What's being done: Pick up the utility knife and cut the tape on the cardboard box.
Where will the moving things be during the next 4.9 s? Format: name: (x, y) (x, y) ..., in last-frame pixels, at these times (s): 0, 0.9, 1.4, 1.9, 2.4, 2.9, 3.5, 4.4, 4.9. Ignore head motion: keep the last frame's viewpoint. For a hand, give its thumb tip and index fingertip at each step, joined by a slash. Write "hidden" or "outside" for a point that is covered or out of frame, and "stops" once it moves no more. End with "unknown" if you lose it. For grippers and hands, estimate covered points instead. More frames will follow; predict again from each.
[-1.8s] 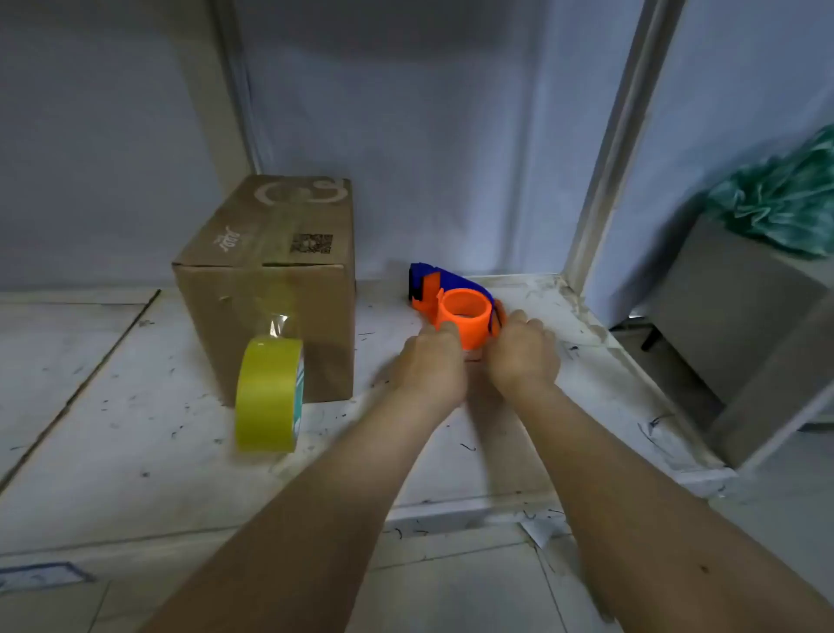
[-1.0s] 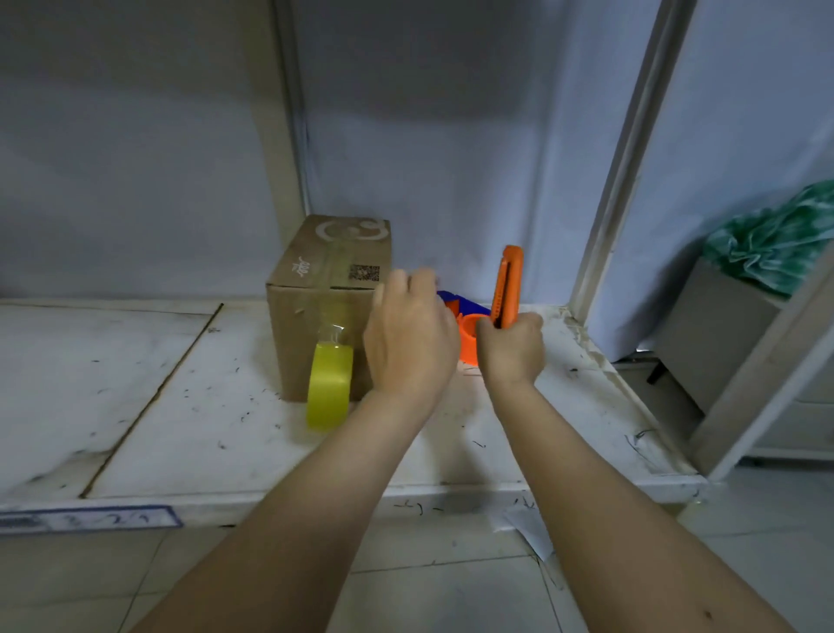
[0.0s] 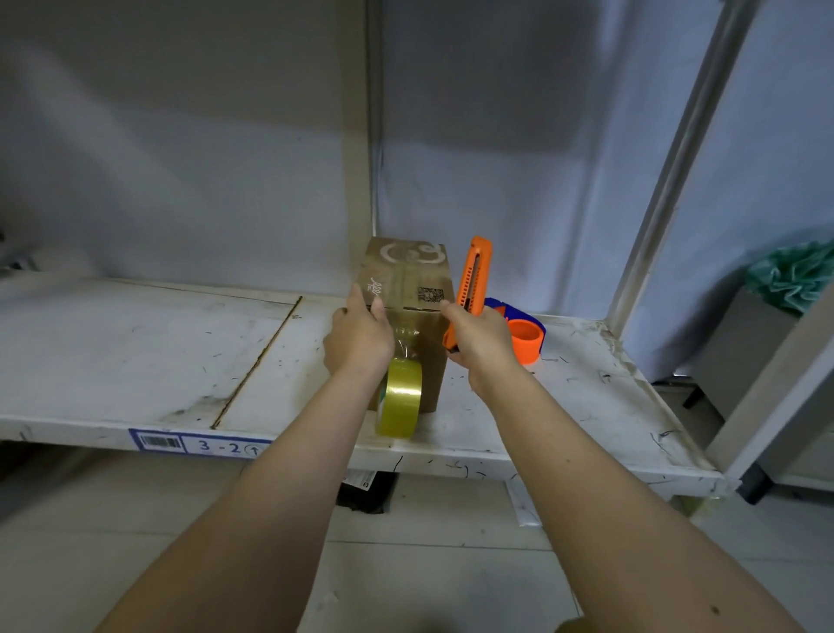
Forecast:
orange utility knife: (470, 291) (456, 319) (436, 330) (428, 320) (403, 296) (397, 305) (404, 328) (411, 354) (432, 334)
cardboard box: (407, 317) (395, 325) (395, 325) (395, 325) (429, 342) stops
yellow tape roll: (400, 398) (407, 402) (397, 401) (389, 399) (370, 401) (364, 409) (369, 409) (372, 409) (363, 419)
left hand: (372, 296)/(354, 285) (408, 347)/(384, 351) (412, 352)/(396, 352) (409, 352)/(406, 366) (395, 359)/(394, 365) (387, 376)/(384, 379) (393, 361)/(385, 376) (399, 360)/(386, 367) (383, 373)/(383, 382)
right hand: (444, 300)/(450, 315) (462, 311)/(444, 323) (445, 341)/(441, 331) (438, 333)/(437, 322) (412, 307)/(409, 301) (403, 318)/(407, 291) (410, 326)/(436, 324) (417, 348)/(440, 343) (440, 330)/(469, 346)

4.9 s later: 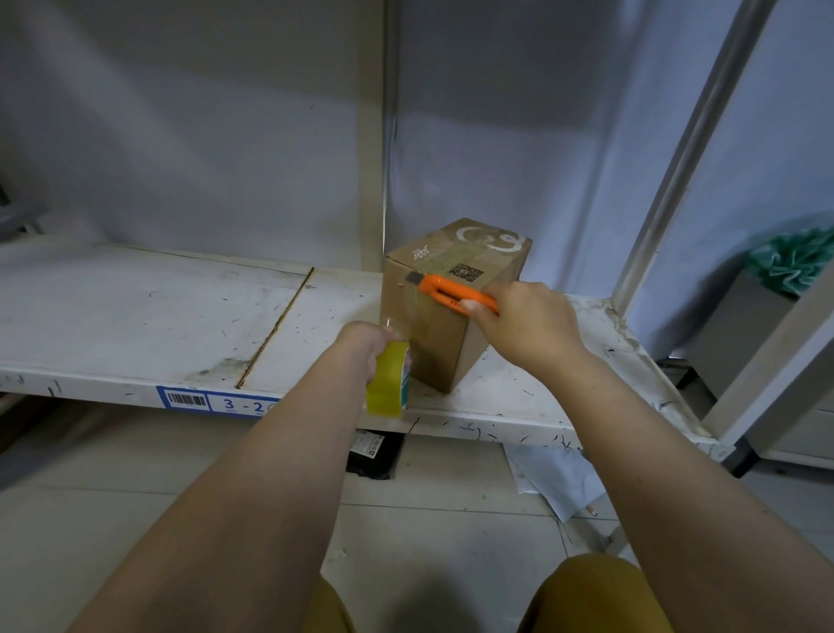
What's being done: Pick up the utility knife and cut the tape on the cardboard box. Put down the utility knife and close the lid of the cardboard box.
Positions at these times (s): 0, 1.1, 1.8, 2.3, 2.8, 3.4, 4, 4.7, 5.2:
orange utility knife: (461, 296) (526, 359) hidden hidden (520, 342) stops
cardboard box: (452, 307) (452, 307) (453, 296) (428, 291) (432, 291) (429, 286) (435, 284) (434, 279) (431, 259)
yellow tape roll: (388, 378) (293, 366) (298, 359) stops
left hand: (404, 338)/(405, 347) (332, 364)/(325, 332) (379, 244)/(371, 233) (400, 260)/(394, 252) (429, 298)/(400, 260) (418, 307)/(403, 261) (424, 266)/(405, 266) (416, 293)/(398, 251) (414, 276)/(400, 239)
right hand: (465, 295)/(491, 312) (527, 368)/(523, 392) (510, 284)/(515, 272) (448, 263)/(459, 251) (429, 307)/(462, 263) (421, 270)/(459, 271) (444, 272)/(461, 280) (428, 302)/(462, 268) (432, 280)/(458, 250)

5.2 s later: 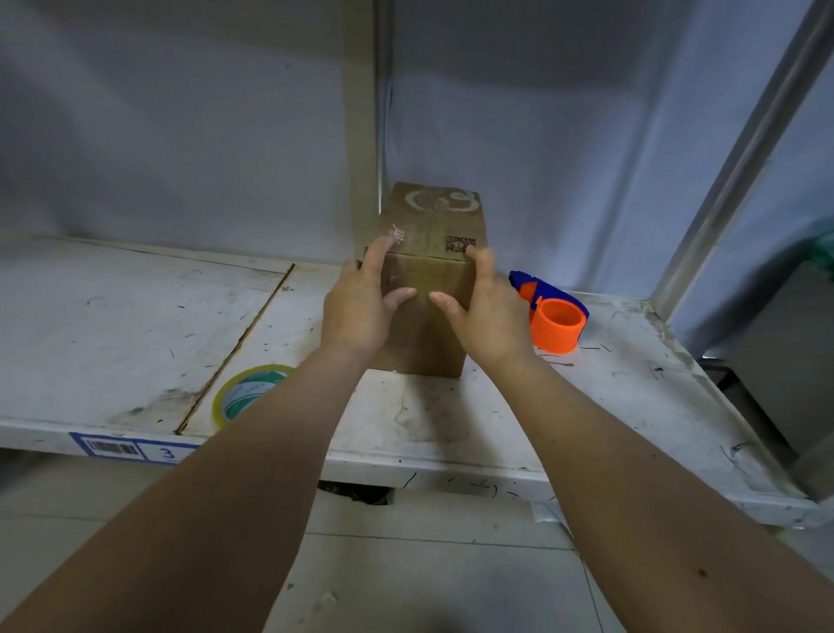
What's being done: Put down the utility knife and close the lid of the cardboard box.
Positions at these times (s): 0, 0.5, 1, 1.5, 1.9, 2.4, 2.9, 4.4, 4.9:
yellow tape roll: (252, 395) (252, 395) (252, 401) (285, 389) (361, 397) (397, 399) (429, 394) (460, 385) (476, 381)
left hand: (410, 282)/(392, 232) (349, 308)/(337, 288) (322, 404)/(280, 375) (278, 388)/(261, 360) (354, 377)/(331, 351) (395, 378)/(368, 344) (432, 349)/(404, 331) (451, 275)/(467, 269) (476, 271)/(471, 275)
right hand: (434, 288)/(469, 247) (465, 328)/(506, 276) (430, 381)/(416, 377) (405, 383)/(395, 377) (416, 334)/(406, 340) (432, 330)/(426, 341) (454, 299)/(444, 306) (479, 281)/(471, 264) (484, 268)/(483, 273)

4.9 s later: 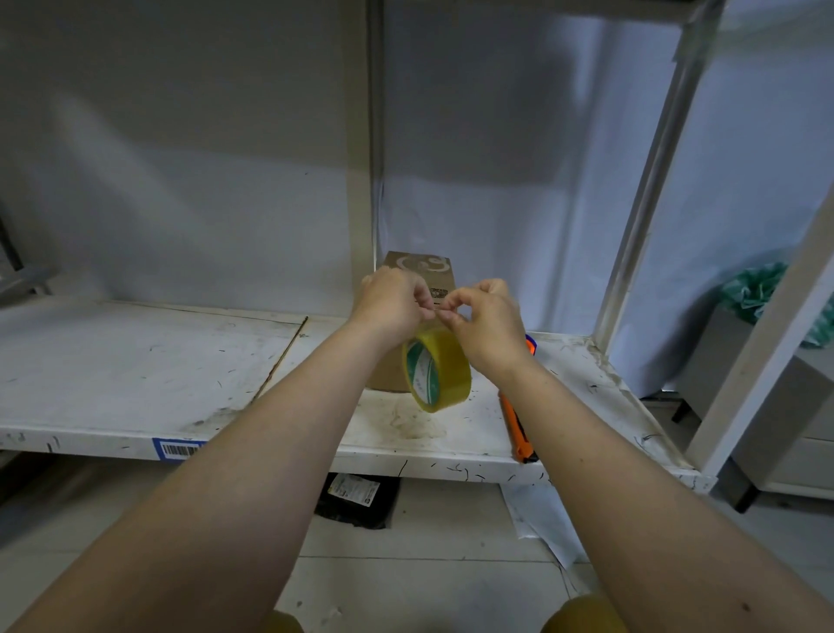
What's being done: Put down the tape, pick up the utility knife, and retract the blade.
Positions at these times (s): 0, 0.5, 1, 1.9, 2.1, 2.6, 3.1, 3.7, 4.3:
orange utility knife: (516, 428) (516, 428) (516, 428) (516, 428) (516, 428) (516, 428) (516, 428) (511, 403) (497, 376)
yellow tape roll: (437, 369) (439, 369) (453, 356) (545, 340) (569, 336) (555, 350) stops
left hand: (435, 307)/(432, 310) (415, 287)/(420, 308) (463, 347)/(444, 324) (519, 349)/(524, 342) (523, 341)/(529, 337) (517, 337)/(524, 331) (497, 355)/(503, 348) (484, 397)/(487, 398) (482, 372)/(496, 367)
right hand: (439, 306)/(439, 309) (443, 305)/(447, 313) (460, 305)/(467, 311) (550, 350)/(549, 341) (577, 351)/(573, 339) (568, 361)/(562, 353) (535, 366)/(543, 380) (506, 405)/(516, 421) (496, 369)/(485, 377)

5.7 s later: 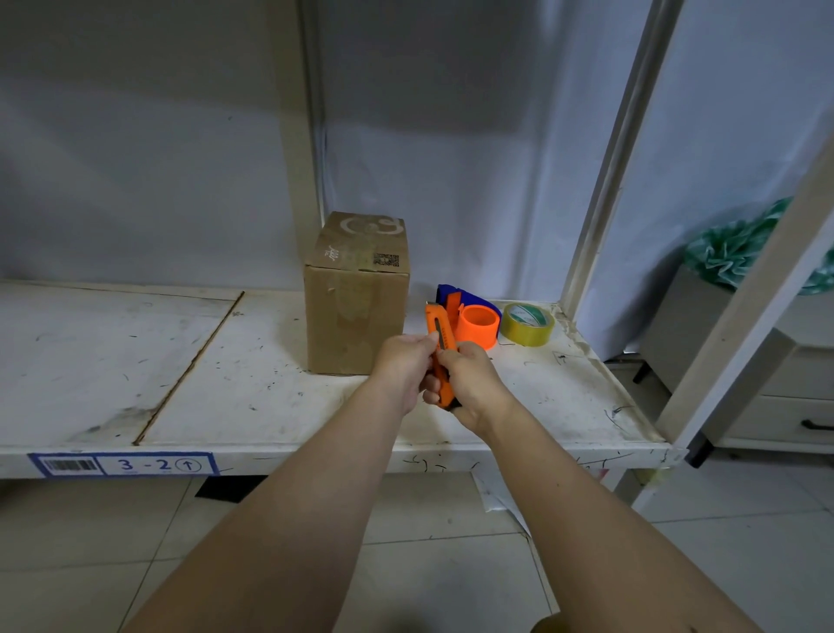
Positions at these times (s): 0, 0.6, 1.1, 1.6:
orange utility knife: (442, 355) (442, 348) (438, 357) (422, 327)
left hand: (434, 335)/(447, 347) (436, 335)/(441, 338) (430, 341)/(436, 344) (424, 357)/(439, 345)
right hand: (436, 355)/(429, 360) (441, 353)/(435, 367) (448, 378)/(438, 380) (433, 321)/(437, 330)

